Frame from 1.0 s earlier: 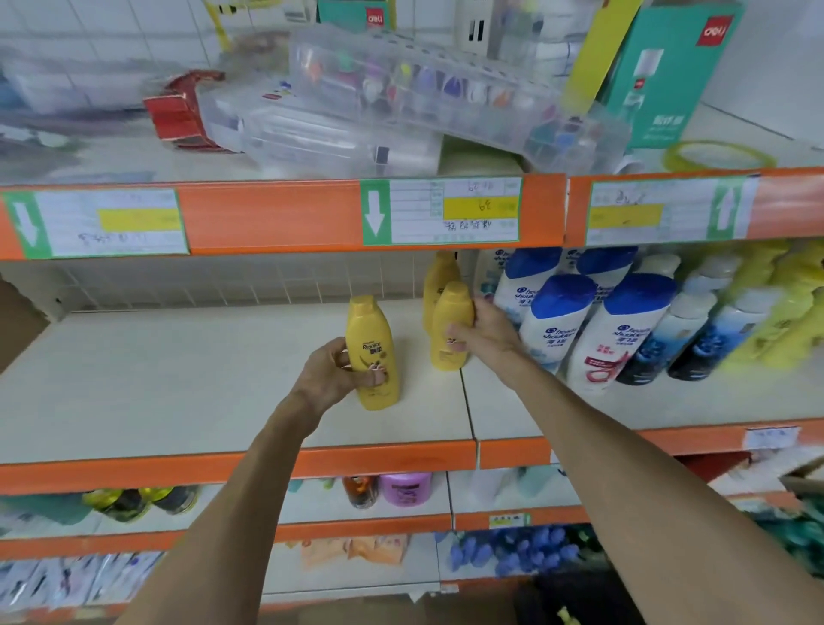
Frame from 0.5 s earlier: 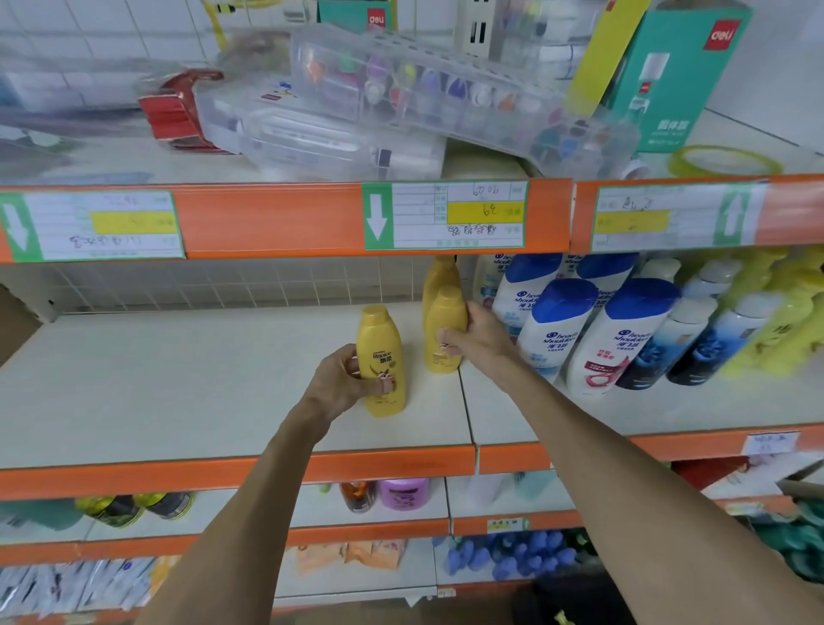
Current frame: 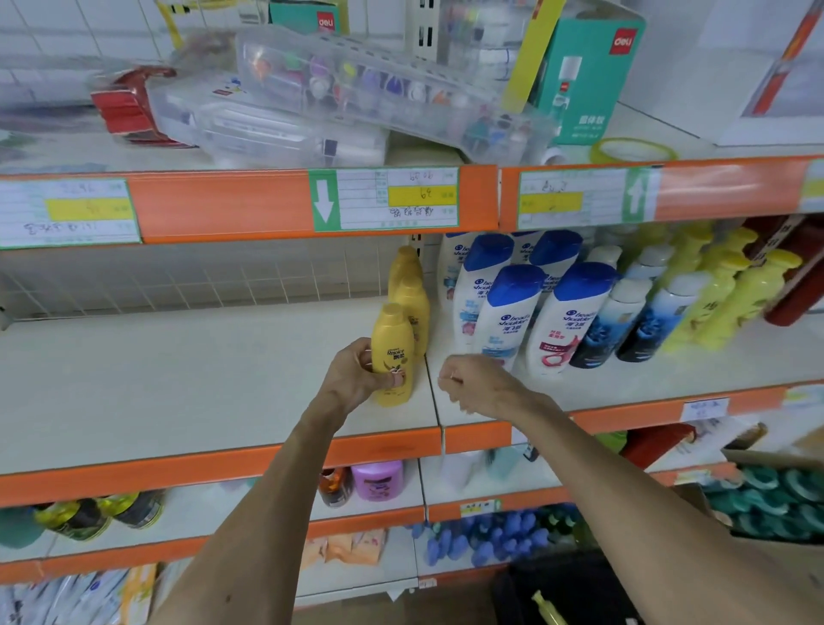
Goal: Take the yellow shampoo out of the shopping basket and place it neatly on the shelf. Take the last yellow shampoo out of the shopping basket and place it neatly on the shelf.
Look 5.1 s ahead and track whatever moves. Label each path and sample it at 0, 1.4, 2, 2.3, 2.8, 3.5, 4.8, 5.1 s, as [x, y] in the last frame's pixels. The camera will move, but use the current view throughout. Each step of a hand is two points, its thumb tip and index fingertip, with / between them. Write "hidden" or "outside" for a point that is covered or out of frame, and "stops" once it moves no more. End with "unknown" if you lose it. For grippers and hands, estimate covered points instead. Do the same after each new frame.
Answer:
golden-yellow oval shampoo bottle: [393, 354] [410, 367] stops
left hand: [403, 383]/[390, 353] [399, 415]/[369, 371] outside/[614, 585] outside/[724, 582] [787, 601]/[739, 569] [773, 624]/[729, 585] [562, 620]/[541, 594] outside/[540, 607]
right hand: [451, 380]/[447, 386] [532, 448]/[529, 458] outside outside outside [817, 592]/[804, 580] outside/[588, 624] outside

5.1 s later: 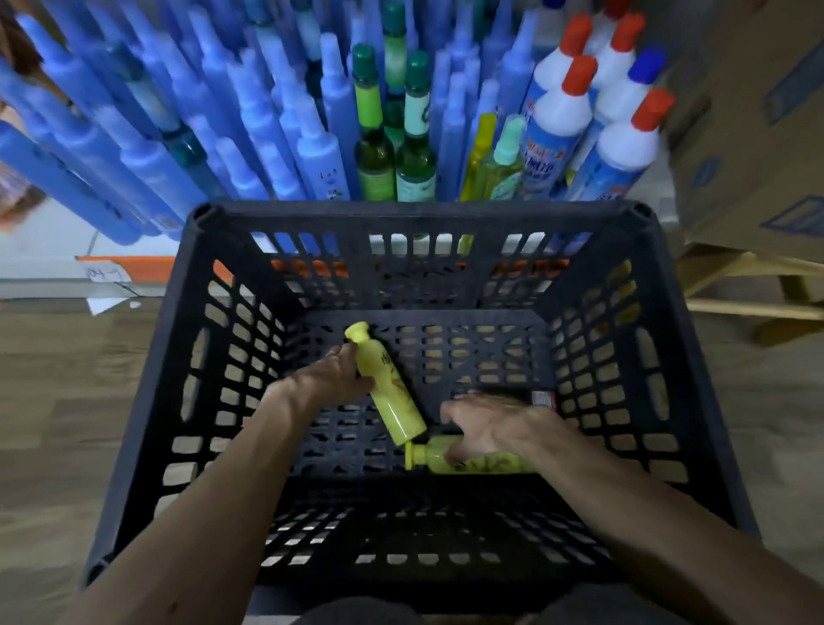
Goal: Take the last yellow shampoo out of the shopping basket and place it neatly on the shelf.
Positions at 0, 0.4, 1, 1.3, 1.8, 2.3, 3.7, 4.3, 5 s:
slim light-yellow shampoo bottle: [388, 385] [386, 385] [383, 400] [381, 418] hidden hidden hidden hidden hidden
slim light-yellow shampoo bottle: [474, 456] [473, 456] [499, 453] [511, 396] hidden hidden hidden hidden hidden
left hand: [374, 379]/[356, 348] [389, 332]/[359, 351] [386, 341]/[374, 351] [395, 352]/[378, 369] unknown
right hand: [447, 460]/[449, 427] [434, 475]/[440, 442] [460, 461]/[463, 443] [480, 383]/[484, 360] unknown

